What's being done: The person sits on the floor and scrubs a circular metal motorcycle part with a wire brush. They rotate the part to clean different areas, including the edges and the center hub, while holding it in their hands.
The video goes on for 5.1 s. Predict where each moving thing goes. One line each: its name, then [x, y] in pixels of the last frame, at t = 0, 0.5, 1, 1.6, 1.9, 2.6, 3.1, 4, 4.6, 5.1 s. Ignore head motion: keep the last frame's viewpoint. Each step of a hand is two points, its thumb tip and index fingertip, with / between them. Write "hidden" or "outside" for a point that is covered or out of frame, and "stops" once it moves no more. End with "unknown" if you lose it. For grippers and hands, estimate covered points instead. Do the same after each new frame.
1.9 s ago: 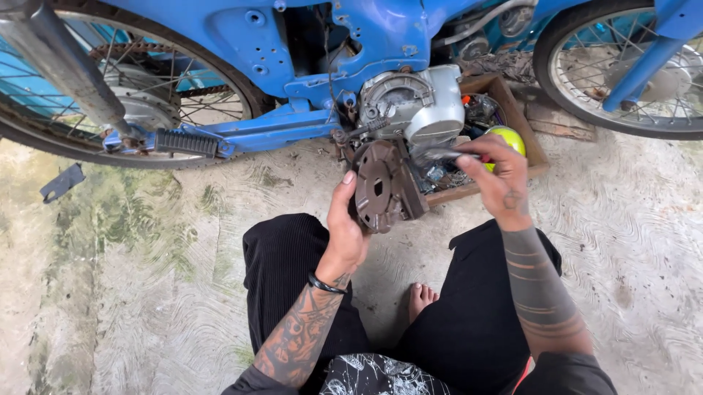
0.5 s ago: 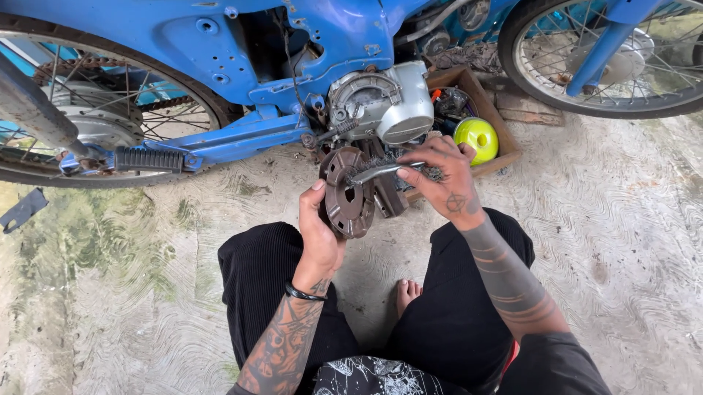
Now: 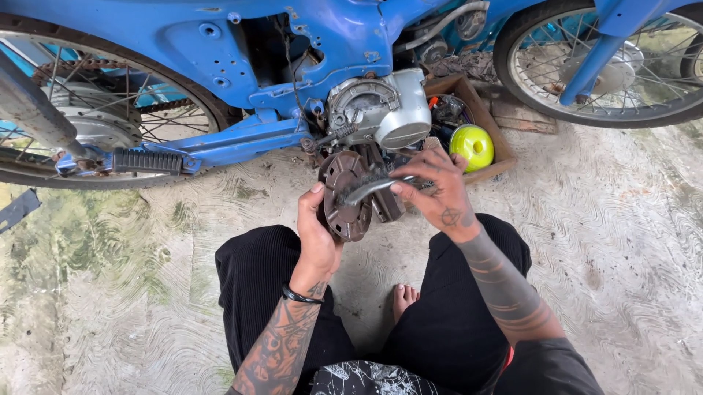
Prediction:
left hand: [314, 185]/[345, 175] [315, 187]/[345, 174] [314, 186]/[343, 172] [314, 186]/[344, 173] [314, 185]/[344, 173] [314, 187]/[339, 173] [324, 191]/[335, 167] [328, 189]/[342, 160] [318, 194]/[331, 176] [315, 189]/[338, 175]

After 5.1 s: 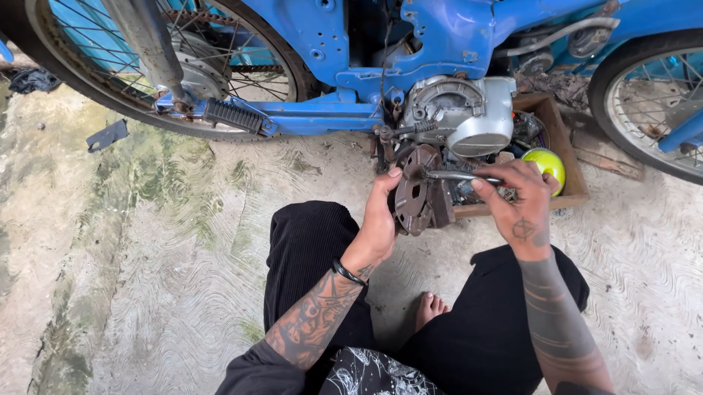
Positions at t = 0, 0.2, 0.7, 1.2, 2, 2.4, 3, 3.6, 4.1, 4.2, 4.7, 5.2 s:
wire brush with red handle: [472, 176] [463, 187] [478, 186] [473, 191] [474, 193] [480, 188] [479, 189] [476, 186] [477, 187] [463, 200] [483, 177] [472, 188]
left hand: [390, 175]/[413, 168] [390, 173]/[414, 168] [395, 170]/[426, 170] [398, 175]/[425, 172] [396, 171]/[425, 172] [398, 174]/[426, 176] [400, 171]/[430, 174] [396, 171]/[425, 176] [390, 175]/[422, 174] [376, 173]/[411, 166] [383, 193]/[403, 141] [379, 186]/[411, 170]
right hand: [470, 182]/[473, 174] [463, 190]/[468, 182] [475, 189]/[480, 181] [472, 194]/[479, 184] [472, 196]/[478, 186] [474, 189]/[484, 182] [473, 191]/[484, 182] [472, 188]/[480, 183] [475, 191]/[484, 184] [454, 205]/[464, 194] [479, 176]/[490, 174] [467, 189]/[476, 182]

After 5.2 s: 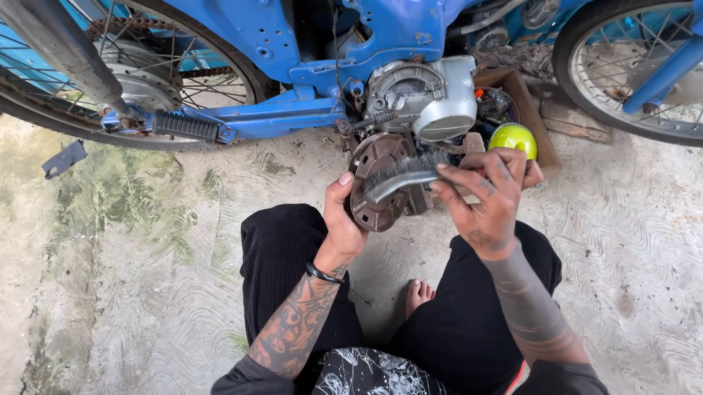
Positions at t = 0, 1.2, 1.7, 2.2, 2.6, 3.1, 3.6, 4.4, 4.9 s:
round brown metal clutch plate: [380, 182] [357, 173] [352, 178] [358, 182] [362, 183] [379, 183] [337, 164] [324, 183] [320, 182]
wire brush with red handle: [431, 174] [422, 182] [421, 183] [426, 181] [418, 191] [485, 136] [475, 138] [416, 179] [429, 175]
left hand: [342, 180]/[373, 160] [312, 179]/[339, 155] [323, 198]/[344, 134] [338, 203]/[349, 135] [335, 201]/[350, 135] [324, 165]/[363, 151] [291, 167]/[313, 137] [307, 223]/[310, 128] [297, 220]/[305, 126]
right hand: [425, 176]/[434, 168] [420, 187]/[425, 177] [417, 189]/[422, 179] [422, 184]/[430, 177] [418, 191]/[423, 184] [498, 141]/[493, 137] [483, 151]/[475, 141] [409, 188]/[422, 177] [425, 181]/[435, 169]

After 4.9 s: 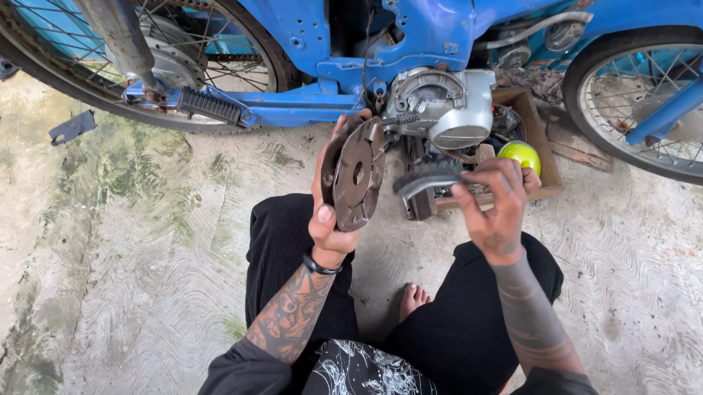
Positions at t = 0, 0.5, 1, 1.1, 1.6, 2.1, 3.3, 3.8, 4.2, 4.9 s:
round brown metal clutch plate: [354, 173] [363, 175] [364, 175] [367, 176] [370, 174] [373, 178] [390, 180] [394, 179] [399, 180] [403, 181]
wire brush with red handle: [453, 179] [435, 196] [440, 193] [440, 186] [446, 182] [450, 181] [467, 173] [473, 172] [472, 169] [477, 167]
left hand: [329, 208]/[343, 118] [340, 210]/[356, 119] [344, 208]/[356, 120] [348, 207]/[360, 122] [355, 206]/[364, 122] [354, 203]/[367, 125] [377, 202]/[397, 126] [369, 185]/[395, 128] [383, 180]/[405, 129] [391, 184]/[413, 134]
right hand: [448, 184]/[458, 173] [433, 200]/[439, 190] [437, 200]/[445, 188] [437, 195]/[447, 183] [441, 187]/[451, 176] [441, 186]/[453, 175] [463, 176]/[471, 170] [469, 173]/[479, 168] stops

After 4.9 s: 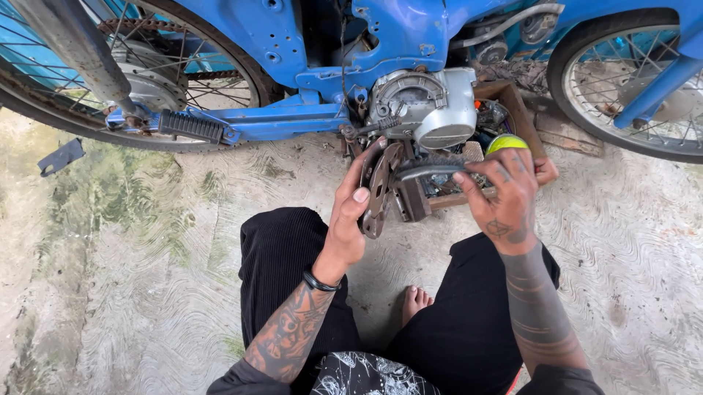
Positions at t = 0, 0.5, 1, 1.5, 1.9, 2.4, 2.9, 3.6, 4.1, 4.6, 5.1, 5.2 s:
round brown metal clutch plate: [379, 189] [376, 188] [377, 185] [372, 181] [395, 187] [398, 187] stops
wire brush with red handle: [455, 168] [457, 166] [475, 152] [466, 153] [450, 160] [451, 161] [446, 163] stops
left hand: [366, 193]/[386, 141] [361, 187]/[381, 139] [334, 174]/[371, 153] [336, 174]/[366, 160] [388, 186]/[386, 134] [396, 191]/[390, 136] [398, 195]/[392, 138] stops
right hand: [449, 170]/[461, 166] [452, 169]/[463, 168] [472, 149]/[484, 150] [473, 156]/[473, 154] [451, 158]/[460, 155] [451, 159]/[459, 156] [449, 167]/[453, 161] stops

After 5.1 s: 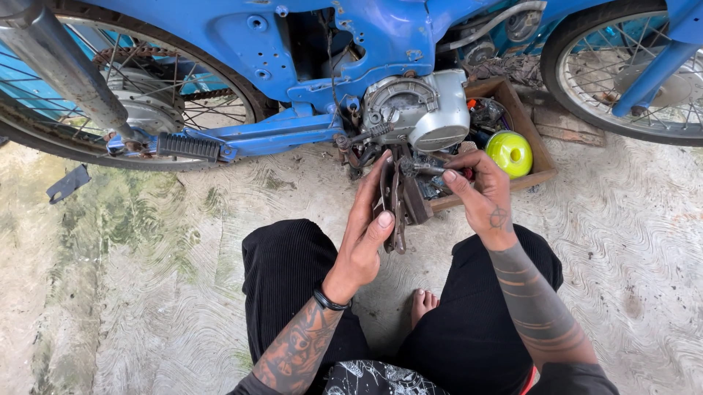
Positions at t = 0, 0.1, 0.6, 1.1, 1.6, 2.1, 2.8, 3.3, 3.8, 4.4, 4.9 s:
round brown metal clutch plate: [392, 202] [391, 201] [392, 203] [392, 203] [392, 203] [392, 201] [388, 200] [388, 201] [392, 201] [419, 222] [431, 285]
wire brush with red handle: [437, 170] [438, 169] [437, 172] [438, 169] [443, 167] [448, 171] [452, 165] [462, 157] [466, 158] [515, 135] [575, 140]
left hand: [390, 213]/[386, 154] [388, 212]/[384, 153] [391, 215]/[386, 154] [392, 216]/[387, 156] [392, 217]/[387, 154] [386, 212]/[383, 154] [377, 204]/[385, 153] [381, 207]/[386, 150] [383, 206]/[388, 152] [415, 212]/[425, 177] [421, 272]/[434, 247]
right hand: [444, 176]/[447, 170] [444, 174]/[447, 168] [443, 176]/[444, 171] [446, 173]/[447, 168] [449, 171]/[451, 165] [453, 171]/[458, 166] [450, 168]/[465, 162] [458, 158]/[474, 152] [462, 156]/[477, 154] [524, 142]/[524, 135] [582, 146]/[583, 142]

